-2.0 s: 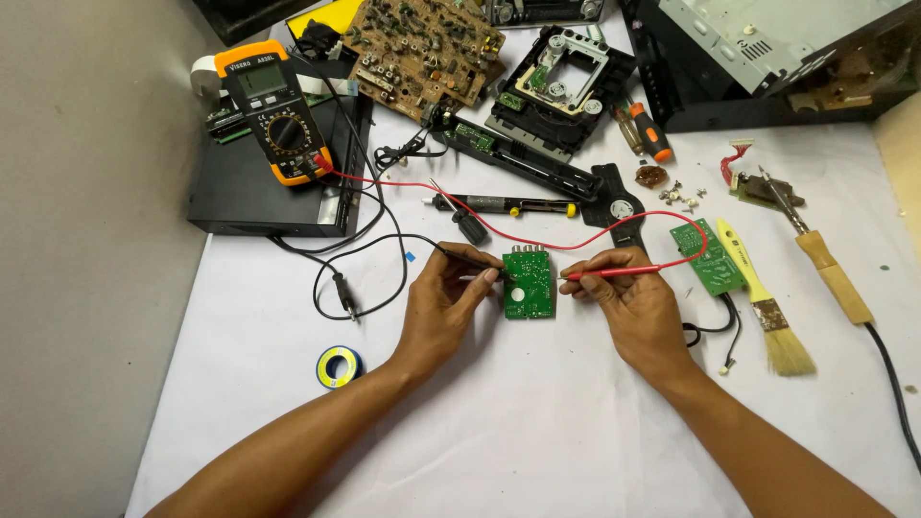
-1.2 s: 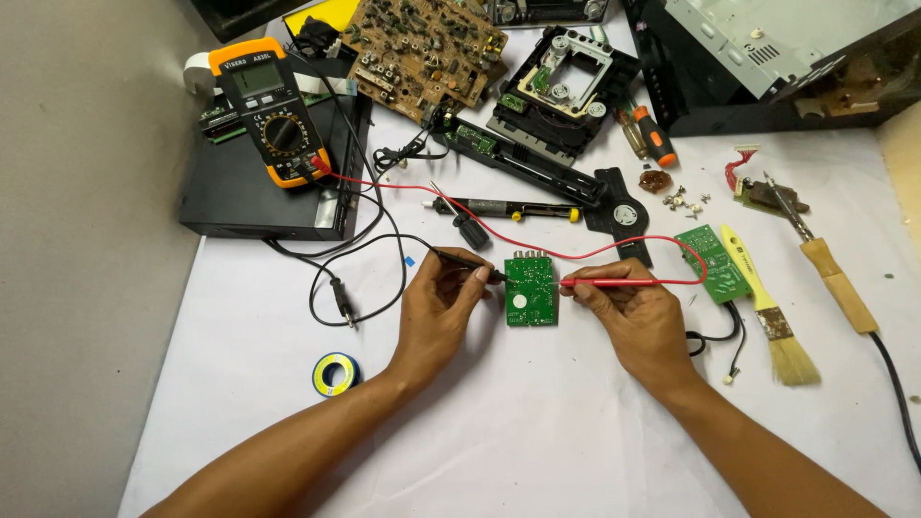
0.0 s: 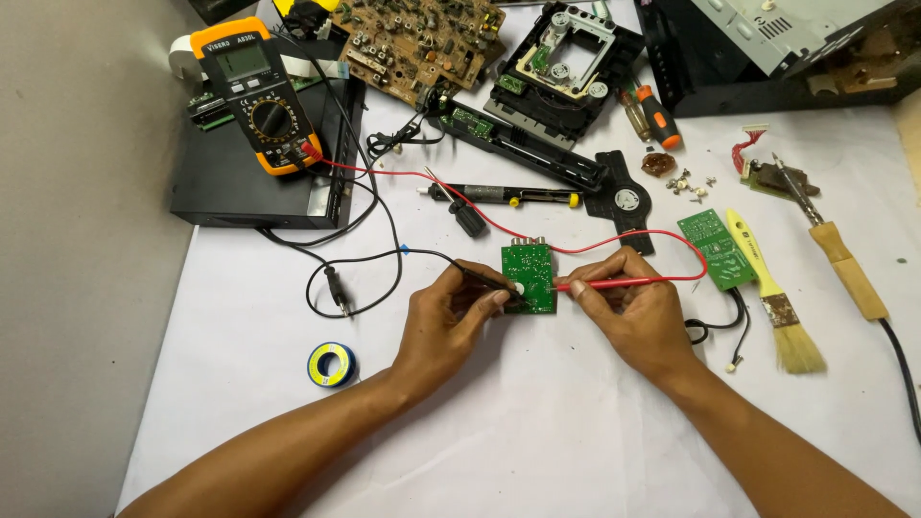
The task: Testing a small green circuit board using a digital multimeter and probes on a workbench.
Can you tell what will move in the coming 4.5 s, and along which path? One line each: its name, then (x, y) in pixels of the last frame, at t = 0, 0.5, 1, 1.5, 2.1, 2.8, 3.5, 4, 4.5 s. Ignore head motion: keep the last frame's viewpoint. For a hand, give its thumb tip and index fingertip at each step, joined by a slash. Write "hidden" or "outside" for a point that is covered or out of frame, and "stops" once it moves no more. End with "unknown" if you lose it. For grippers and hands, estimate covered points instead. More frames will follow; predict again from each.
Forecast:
red multimeter probe: (604, 285) (605, 290) (610, 291) (605, 290) (610, 290) (608, 294) (608, 297) (611, 294) (622, 275)
black multimeter probe: (486, 281) (493, 285) (478, 269) (460, 258) stops
left hand: (504, 296)/(502, 282) (515, 300)/(510, 284) (496, 280)/(490, 266) (467, 263)/(466, 251) (471, 266)/(468, 250) (473, 268)/(473, 250) stops
right hand: (573, 285)/(586, 282) (568, 292)/(581, 290) (569, 291)/(582, 290) (569, 289)/(582, 288) (571, 288)/(583, 287) (571, 290)/(578, 286) (569, 294)/(574, 287) (571, 293)/(574, 284) (610, 258)/(599, 284)

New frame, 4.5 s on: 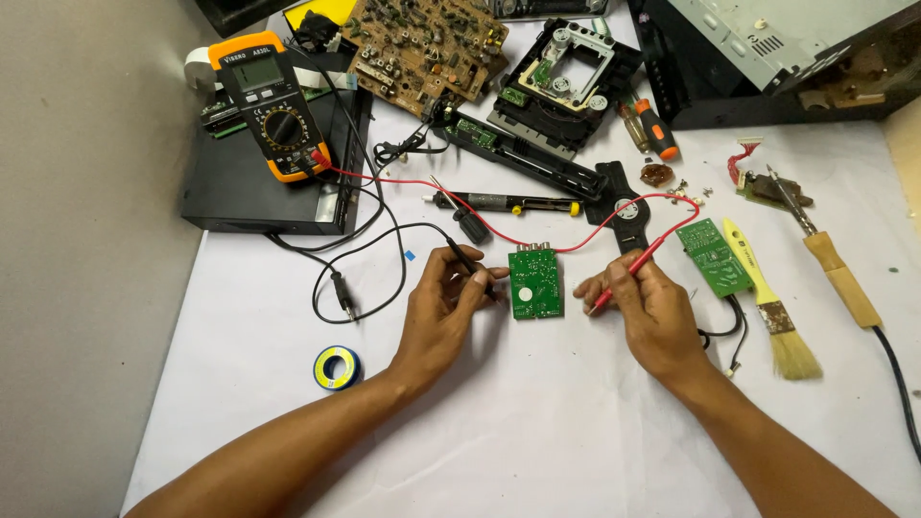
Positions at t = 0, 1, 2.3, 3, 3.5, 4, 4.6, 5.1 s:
small green circuit board with RCA jacks and ribbon cable: (535, 282) (544, 284) (596, 244) (572, 255) (763, 182) (549, 265) (538, 283) (538, 284)
red multimeter probe: (625, 276) (601, 329) stops
black multimeter probe: (469, 266) (477, 264) (476, 267) (458, 258) (462, 258) (456, 255) stops
left hand: (481, 276)/(481, 257) (490, 276)/(491, 255) (487, 275)/(489, 251) (464, 261)/(465, 238) (471, 262)/(472, 243) (466, 260)/(465, 241) (460, 254)/(439, 224) (461, 254)/(441, 220)
right hand: (611, 264)/(600, 290) (531, 338)/(551, 283) (648, 259)/(629, 242) (599, 279)/(597, 261) (760, 227)/(783, 219) (556, 297)/(553, 288) (550, 322)/(561, 319) (676, 486)/(696, 509)

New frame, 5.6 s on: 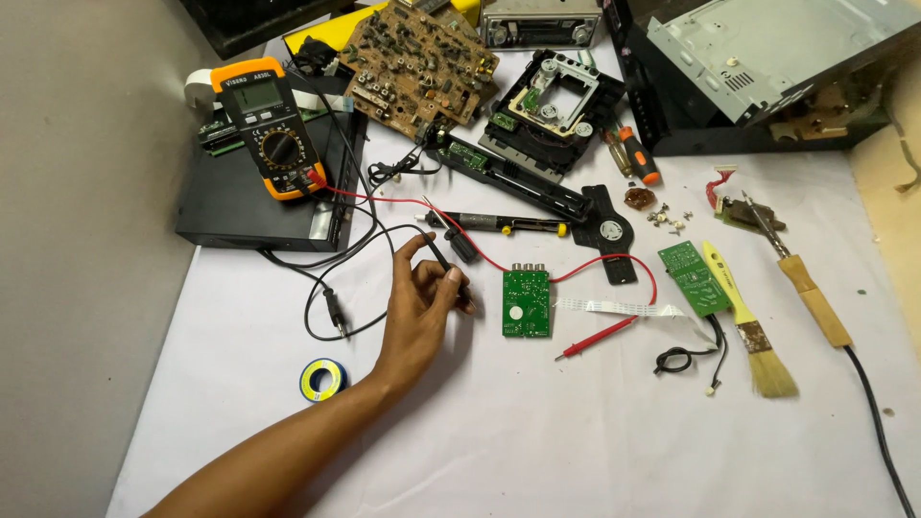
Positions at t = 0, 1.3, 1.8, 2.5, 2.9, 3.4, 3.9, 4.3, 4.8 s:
black multimeter probe: (446, 268) (462, 277) (456, 274) (458, 275) stops
left hand: (452, 272)/(433, 238) (467, 277)/(446, 260) (464, 273)/(444, 257) (465, 275)/(447, 259) (466, 276)/(448, 260) stops

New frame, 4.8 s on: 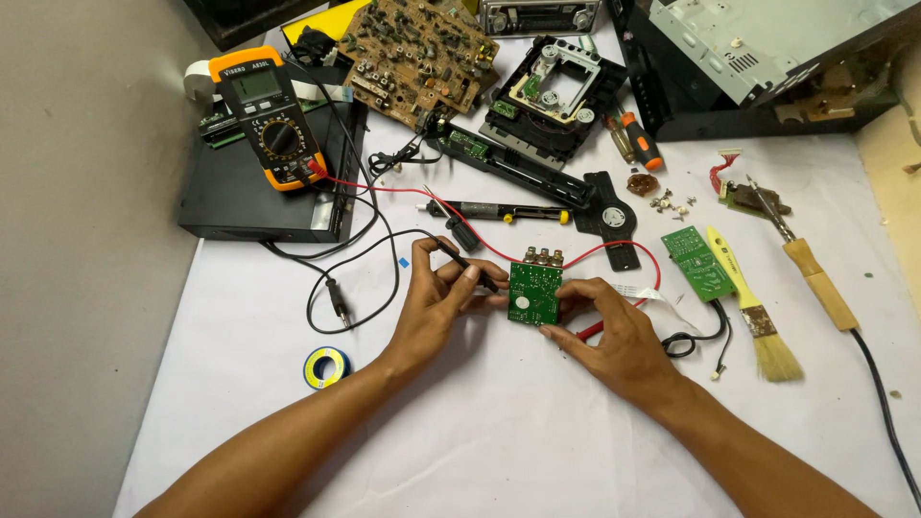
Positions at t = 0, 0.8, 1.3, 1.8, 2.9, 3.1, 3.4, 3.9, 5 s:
black multimeter probe: (466, 266) (471, 269) (454, 262) (447, 258) (446, 254) (448, 254) (448, 254) (449, 254) (448, 275)
rectangular green power board with black cord: (699, 263) (699, 263) (699, 263) (694, 258) (667, 275) (675, 276) stops
soldering iron with wooden handle: (803, 260) (803, 260) (803, 260) (803, 260) (803, 260) (807, 262) (811, 263) (794, 262) (840, 253)
left hand: (473, 268)/(458, 248) (480, 273)/(465, 264) (461, 264)/(447, 253) (454, 260)/(440, 239) (455, 258)/(442, 232) (456, 259)/(443, 230) (456, 260)/(443, 230) (459, 261)/(446, 231) (694, 186)/(744, 146)
right hand: (550, 327)/(561, 293) (685, 198)/(695, 172) (731, 170)/(719, 155) (682, 277)/(702, 229) (663, 287)/(676, 254) (716, 247)/(735, 230) (798, 278)/(832, 272) (777, 288)/(803, 287) (803, 294)/(822, 296)

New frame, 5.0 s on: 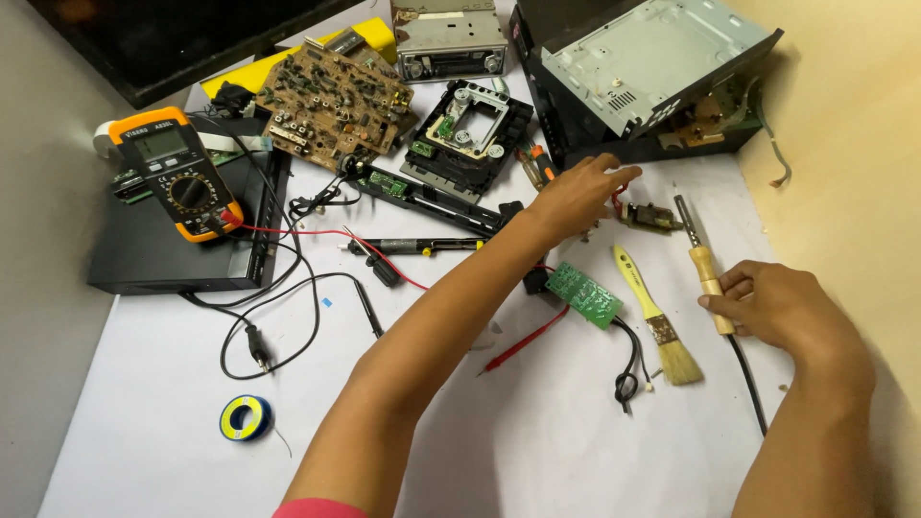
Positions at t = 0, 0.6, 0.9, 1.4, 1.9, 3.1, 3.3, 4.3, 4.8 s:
small green circuit board with RCA jacks and ribbon cable: (452, 306) (452, 306) (452, 306) (452, 306) (452, 306) (452, 306) (452, 306) (449, 316) (501, 233)
rectangular green power board with black cord: (583, 295) (583, 295) (583, 295) (583, 295) (583, 295) (548, 296) (490, 334) (426, 377) (415, 375)
left hand: (602, 209)/(638, 171) (620, 204)/(631, 186) (620, 201)/(628, 187) (631, 205)/(622, 192) (631, 201)/(622, 189) (441, 375)/(441, 319) (450, 398)/(437, 304) (406, 404)/(409, 350) (393, 413)/(398, 353)
right hand: (700, 302)/(719, 303) (684, 302)/(705, 304) (685, 305)/(701, 302) (685, 294)/(703, 294) (686, 294)/(704, 293) (551, 326)/(545, 273) (495, 366)/(480, 306) (454, 358)/(452, 284) (509, 277)/(517, 189)

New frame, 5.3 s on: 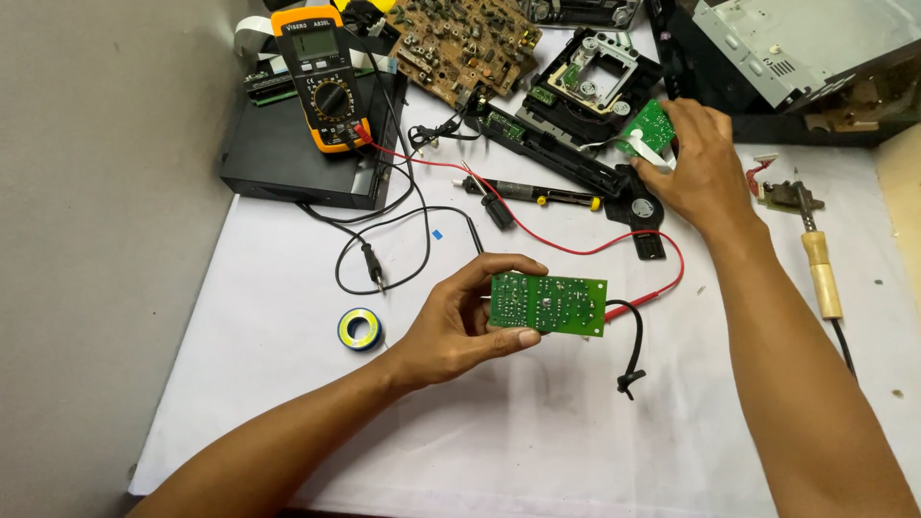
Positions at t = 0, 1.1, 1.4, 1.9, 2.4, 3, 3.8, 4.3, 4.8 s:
red multimeter probe: (629, 307) (629, 307) (621, 313) (619, 297) (662, 239) (659, 241) (657, 240) (650, 242) (663, 240)
rectangular green power board with black cord: (548, 305) (479, 232) (502, 251) (507, 259) (525, 278) (534, 337) (535, 361) (534, 349) (537, 341)
left hand: (537, 335)/(540, 275) (484, 274)/(474, 208) (506, 285)/(503, 229) (511, 288)/(508, 241) (518, 301)/(523, 259) (534, 333)/(537, 306) (541, 350)/(533, 359) (541, 344)/(519, 351) (542, 337)/(513, 343)
right hand: (638, 161)/(663, 99) (671, 239)/(668, 216) (644, 303)/(634, 285) (638, 303)/(633, 293) (673, 228)/(664, 219) (663, 235)/(680, 216) (657, 237)/(673, 217) (649, 241)/(667, 218) (667, 236)/(681, 214)

